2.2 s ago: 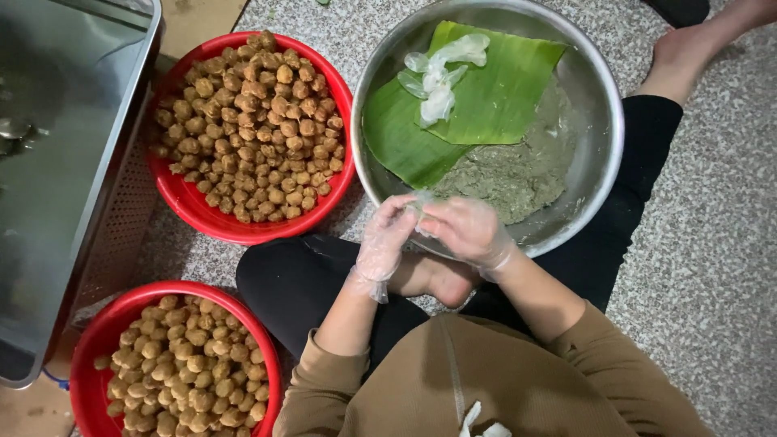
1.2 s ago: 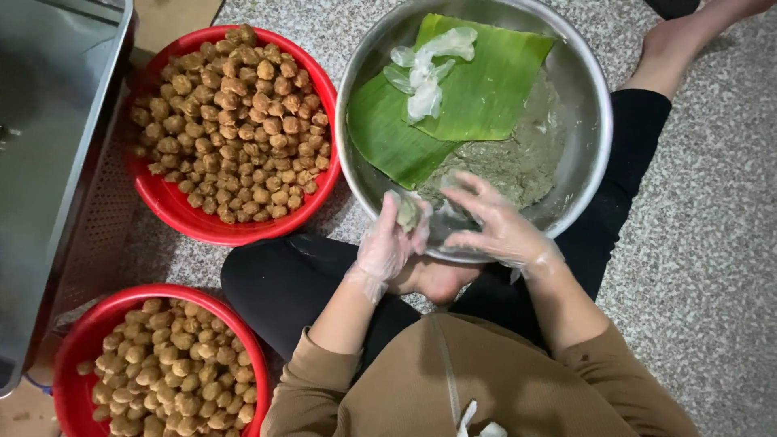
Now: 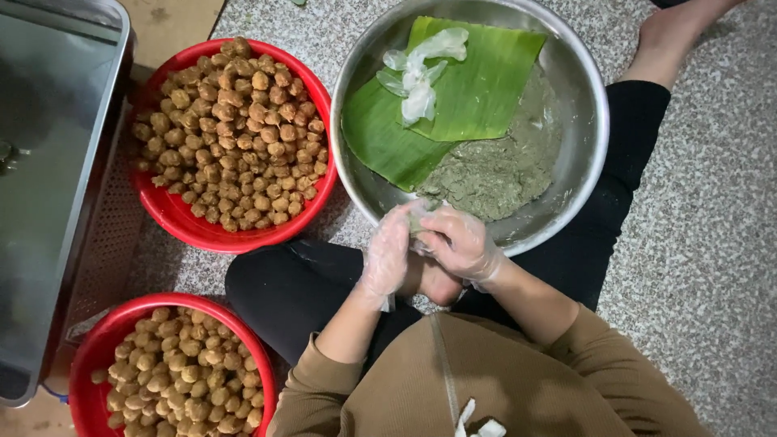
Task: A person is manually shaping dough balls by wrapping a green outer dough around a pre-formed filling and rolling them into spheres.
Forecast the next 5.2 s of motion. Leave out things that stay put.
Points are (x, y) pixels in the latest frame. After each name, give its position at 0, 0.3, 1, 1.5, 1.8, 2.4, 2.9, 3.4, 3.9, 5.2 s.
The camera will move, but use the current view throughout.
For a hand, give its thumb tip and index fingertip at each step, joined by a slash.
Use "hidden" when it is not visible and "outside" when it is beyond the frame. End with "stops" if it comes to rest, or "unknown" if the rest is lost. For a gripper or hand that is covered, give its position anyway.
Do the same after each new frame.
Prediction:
green dough ball: (416, 223) (419, 224) (404, 223) (409, 218) (408, 222) (397, 223) (386, 226) (395, 231) (397, 211) (386, 225)
left hand: (406, 223)/(423, 206) (412, 227)/(416, 202) (400, 201)/(414, 210) (399, 204)/(418, 188) (399, 209)/(423, 201) (326, 222)/(349, 167) (367, 197)/(381, 192) (385, 188)/(416, 172) (386, 185)/(408, 176) (363, 195)/(386, 189)
right hand: (414, 234)/(412, 219) (416, 235)/(421, 219) (435, 212)/(438, 195) (404, 237)/(412, 196) (404, 226)/(406, 212) (354, 202)/(378, 132) (362, 240)/(345, 191) (365, 226)/(360, 181) (397, 206)/(405, 128) (386, 239)/(377, 210)

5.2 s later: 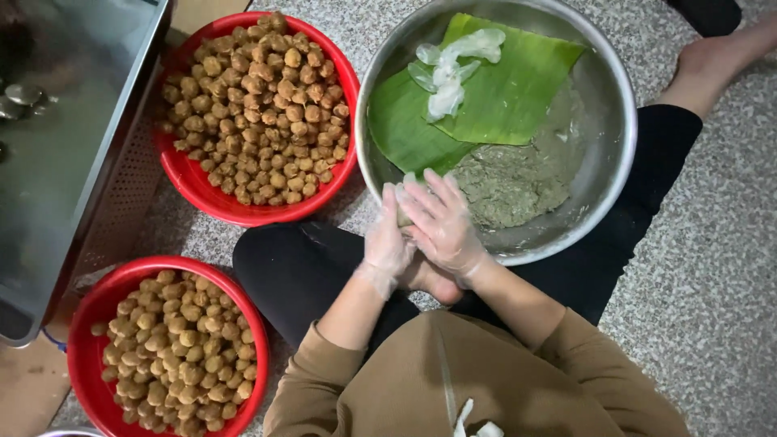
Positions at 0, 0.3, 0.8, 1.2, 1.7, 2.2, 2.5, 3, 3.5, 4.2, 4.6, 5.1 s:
green dough ball: (404, 217) (416, 210) (100, 176) (16, 130) stops
green dough ball: hidden hidden hidden hidden hidden hidden (447, 200) (462, 207) (467, 215) (452, 211) (456, 211) (462, 205)
left hand: (385, 185)/(407, 182) (409, 194)/(421, 187) (28, 202)/(68, 188) (105, 158)/(125, 159) (452, 183)/(457, 186) (444, 177)/(457, 187) (442, 172)/(445, 188) (458, 195)/(454, 207) (473, 197)/(476, 193) (454, 184)/(444, 164) (454, 174)/(480, 163) (443, 174)/(453, 158)
right hand: (402, 232)/(397, 201) (410, 216)/(404, 192) (459, 193)/(452, 174) (484, 226)/(452, 180) (451, 203)/(463, 204) (439, 203)/(449, 202) (485, 212)/(459, 203) (480, 208)/(477, 197) (453, 230)/(463, 202) (471, 221)/(481, 167) (428, 197)/(443, 134) (413, 187)/(447, 118)

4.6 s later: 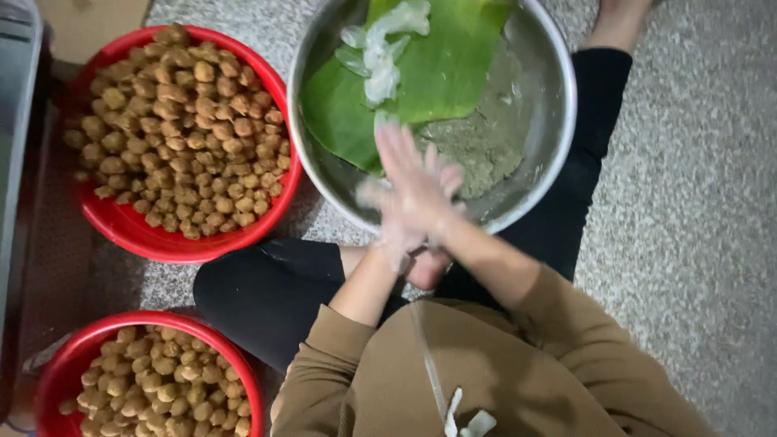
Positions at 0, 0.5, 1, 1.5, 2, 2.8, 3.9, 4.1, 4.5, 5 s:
green dough ball: (410, 200) (414, 194) (412, 194) (387, 194) (318, 201) (160, 220) (347, 196) (348, 198) (351, 191) (347, 215)
left hand: (400, 162)/(425, 146) (387, 166)/(393, 148) (428, 193)/(430, 181) (399, 202)/(381, 195) (320, 196)/(324, 189) (159, 221)/(154, 210) (350, 205)/(345, 174) (344, 206)/(347, 178) (366, 224)/(332, 175) (357, 221)/(351, 195)
right hand: (378, 192)/(378, 124) (359, 186)/(379, 107) (383, 194)/(397, 117) (379, 197)/(377, 168) (321, 214)/(304, 178) (241, 205)/(252, 201) (343, 216)/(328, 165) (337, 218)/(325, 186) (354, 205)/(339, 168) (344, 235)/(329, 206)

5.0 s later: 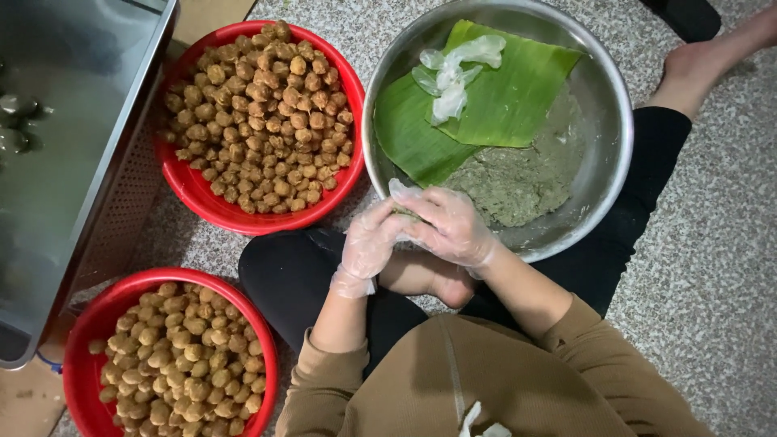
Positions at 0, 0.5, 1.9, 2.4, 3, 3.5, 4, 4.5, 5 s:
green dough ball: (407, 211) (413, 215) (414, 200) (423, 218) (428, 225) (432, 223) (433, 216) (435, 213) (431, 221)
orange-brown filling ball: (417, 203) (421, 212) (453, 210) (427, 218) hidden hidden hidden hidden hidden
left hand: (412, 219)/(411, 194) (399, 201)/(416, 191) (411, 207)/(406, 178) (408, 201)/(427, 209) (412, 195)/(442, 209) (422, 212)/(441, 216) (425, 212)/(435, 196) (430, 221)/(436, 202) (421, 218)/(430, 206)
right hand: (403, 227)/(395, 198) (406, 220)/(403, 202) (435, 215)/(442, 200) (420, 213)/(419, 207) (410, 252)/(413, 211) (411, 256)/(419, 201) (413, 241)/(431, 179) (431, 232)/(435, 205) (423, 236)/(425, 205)

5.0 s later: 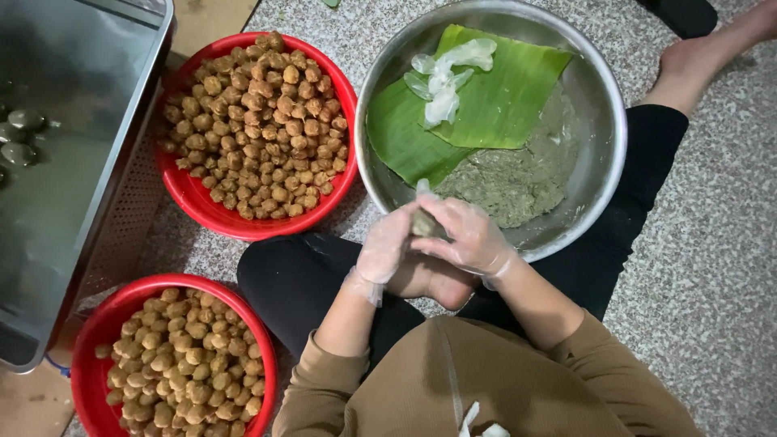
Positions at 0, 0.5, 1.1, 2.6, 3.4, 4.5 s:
green dough ball: (424, 223) (424, 214) (425, 218) (417, 225) (418, 220) (332, 212)
left hand: (414, 220)/(423, 208) (419, 223)/(414, 195) (415, 211)/(418, 196) (410, 211)/(424, 205) (431, 222)/(427, 194) (307, 186)/(326, 200)
right hand: (415, 238)/(416, 207) (414, 236)/(419, 203) (415, 235)/(420, 209) (408, 233)/(407, 220) (387, 227)/(402, 151) (402, 225)/(407, 164)

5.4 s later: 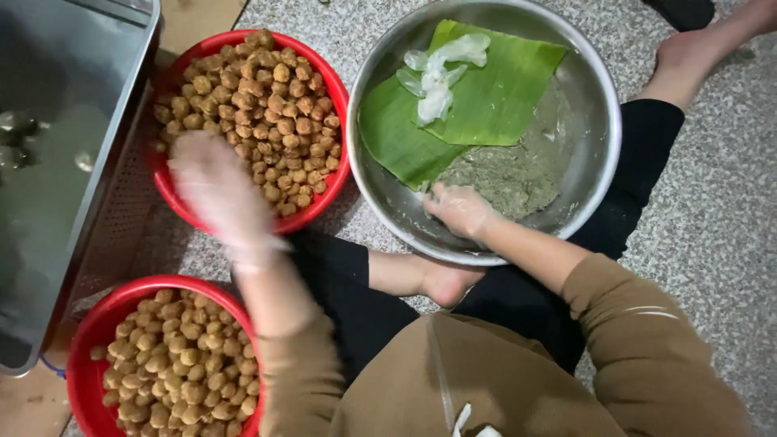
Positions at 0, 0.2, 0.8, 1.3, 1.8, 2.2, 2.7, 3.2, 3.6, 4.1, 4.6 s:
green dough piece: hidden hidden (438, 206) (432, 210) (429, 211) (423, 218) (388, 199) (263, 190) (186, 219) (192, 201) (276, 181)
left hand: (213, 151)/(220, 153) (404, 192)/(403, 178) (435, 192)/(428, 170) (423, 183)/(418, 164) (423, 191)/(439, 177) (412, 206)/(437, 200) (386, 186)/(396, 192) (234, 198)/(247, 176) (163, 218)/(173, 196) (202, 200)/(181, 190) (286, 180)/(273, 166)
right hand: (448, 209)/(423, 198) (444, 216)/(423, 208) (432, 223)/(433, 194) (443, 220)/(440, 200) (398, 192)/(445, 161) (385, 242)/(393, 157) (384, 208)/(390, 176) (263, 195)/(254, 170) (280, 203)/(278, 194) (279, 203)/(279, 191) (304, 192)/(293, 159)

